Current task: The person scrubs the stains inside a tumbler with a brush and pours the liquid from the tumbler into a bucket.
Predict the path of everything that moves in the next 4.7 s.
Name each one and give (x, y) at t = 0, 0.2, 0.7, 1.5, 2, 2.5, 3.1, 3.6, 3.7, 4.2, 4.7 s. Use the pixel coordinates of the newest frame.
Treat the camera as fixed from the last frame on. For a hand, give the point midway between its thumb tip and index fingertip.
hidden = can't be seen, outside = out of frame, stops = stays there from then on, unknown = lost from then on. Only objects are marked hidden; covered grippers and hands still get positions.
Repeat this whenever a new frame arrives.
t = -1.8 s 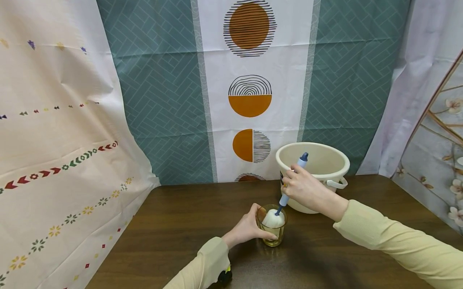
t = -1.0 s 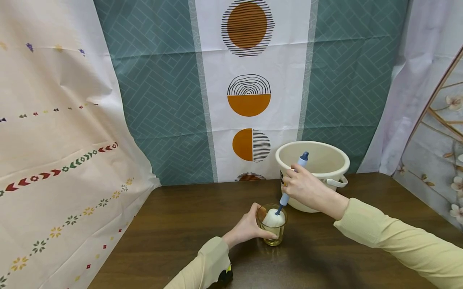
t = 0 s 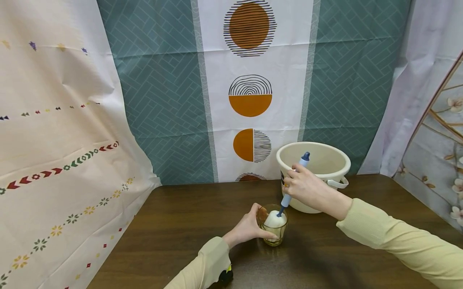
blue-handled sponge brush: (287, 200) (286, 198) (285, 195) (287, 193) (289, 195) (290, 195) (289, 194) (288, 190) stops
right hand: (286, 187) (286, 187) (286, 183) (287, 183) (288, 184) (290, 185) (290, 184) (289, 181) (289, 181) (292, 178) (294, 178)

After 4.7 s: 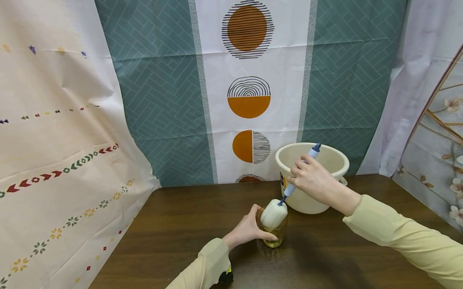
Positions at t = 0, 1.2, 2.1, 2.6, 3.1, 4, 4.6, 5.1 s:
blue-handled sponge brush: (290, 189) (294, 193) (289, 196) (287, 199) (287, 200) (287, 199) (287, 195) (288, 191)
right hand: (292, 179) (297, 183) (291, 185) (288, 187) (287, 189) (288, 189) (289, 184) (290, 182)

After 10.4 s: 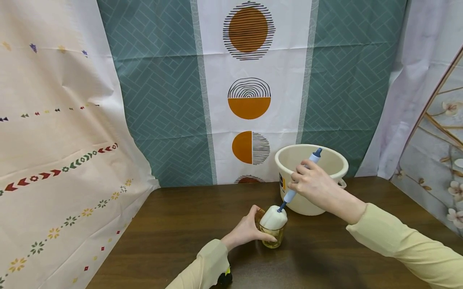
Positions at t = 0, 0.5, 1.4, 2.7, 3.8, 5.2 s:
right hand: (293, 184) (288, 187) (285, 190) (285, 185) stops

